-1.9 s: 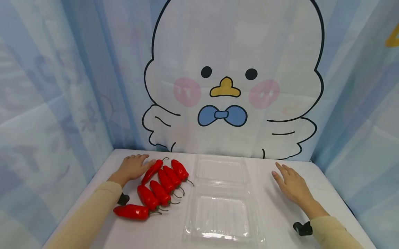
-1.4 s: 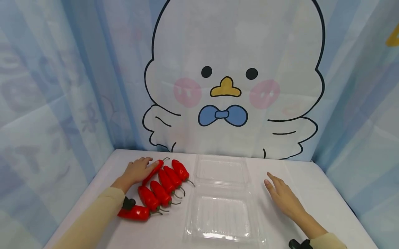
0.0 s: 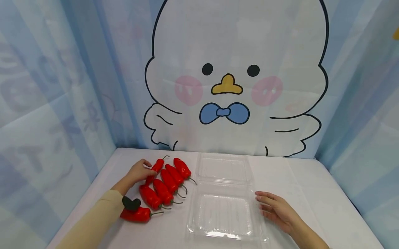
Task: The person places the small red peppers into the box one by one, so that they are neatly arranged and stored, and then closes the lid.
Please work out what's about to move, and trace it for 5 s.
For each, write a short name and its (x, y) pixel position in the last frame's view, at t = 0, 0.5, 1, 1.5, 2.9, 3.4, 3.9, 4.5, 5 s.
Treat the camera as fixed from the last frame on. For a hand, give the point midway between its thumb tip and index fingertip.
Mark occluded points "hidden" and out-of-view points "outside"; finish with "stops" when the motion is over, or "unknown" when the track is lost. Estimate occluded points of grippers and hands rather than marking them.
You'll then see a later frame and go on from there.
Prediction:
red chili pepper: (155, 171) (152, 168) (152, 166) (156, 169) (177, 182) (189, 190) (199, 199) (208, 208) (213, 217)
left hand: (155, 170) (151, 168) (152, 166) (155, 170) (177, 182) (189, 189) (197, 198) (205, 208) (211, 215)

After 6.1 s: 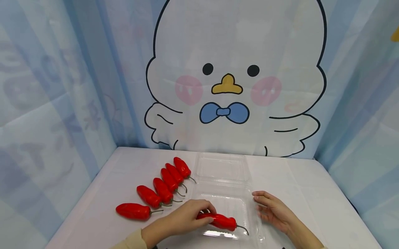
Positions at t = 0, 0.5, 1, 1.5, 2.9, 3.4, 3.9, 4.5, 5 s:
left hand: (216, 217) (214, 219) (214, 220) (213, 221) (211, 216) (199, 214) (179, 211) (147, 205) (140, 206)

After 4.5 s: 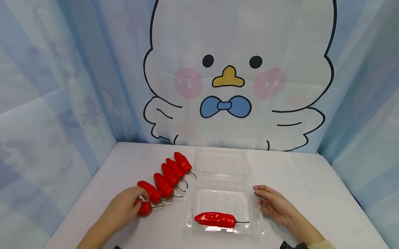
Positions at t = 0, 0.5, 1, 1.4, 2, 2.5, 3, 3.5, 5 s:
red chili pepper: (138, 208) (135, 207) (136, 205) (136, 209) (139, 215) (141, 219) (143, 219) (146, 217) (175, 198)
left hand: (148, 202) (140, 202) (140, 202) (139, 206) (140, 215) (141, 220) (143, 221) (146, 219) (176, 201)

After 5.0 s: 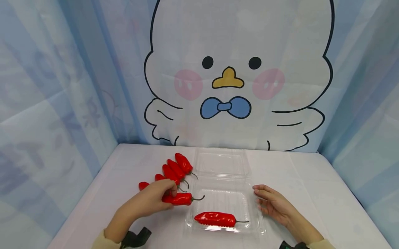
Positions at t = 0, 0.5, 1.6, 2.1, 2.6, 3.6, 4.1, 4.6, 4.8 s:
red chili pepper: (175, 199) (193, 199) (216, 202) (218, 204) (216, 206) (215, 206) stops
left hand: (177, 201) (193, 202) (215, 204) (218, 207) (217, 206) (218, 204) (213, 201) (207, 198) (203, 195)

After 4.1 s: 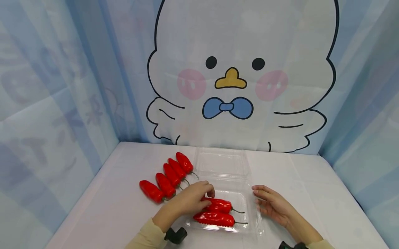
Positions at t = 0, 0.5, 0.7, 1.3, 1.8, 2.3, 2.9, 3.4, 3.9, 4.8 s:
red chili pepper: (152, 191) (152, 191) (152, 191) (152, 191) (152, 191) (152, 191) (153, 194) (150, 197) (147, 203) (150, 203)
left hand: (213, 201) (207, 198) (204, 195) (189, 190) (173, 190) (163, 190) (157, 191) (154, 197) (151, 202) (154, 201)

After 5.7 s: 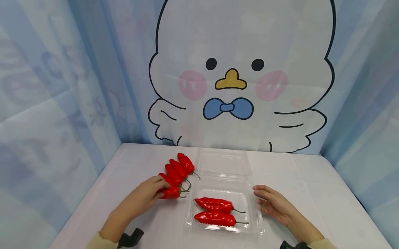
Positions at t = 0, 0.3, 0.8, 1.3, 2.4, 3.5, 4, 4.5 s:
red chili pepper: (166, 192) (174, 191) (187, 188) (199, 188) (217, 194) stops
left hand: (169, 192) (176, 190) (190, 188) (202, 188) (220, 192) (216, 199) (213, 201) (210, 199)

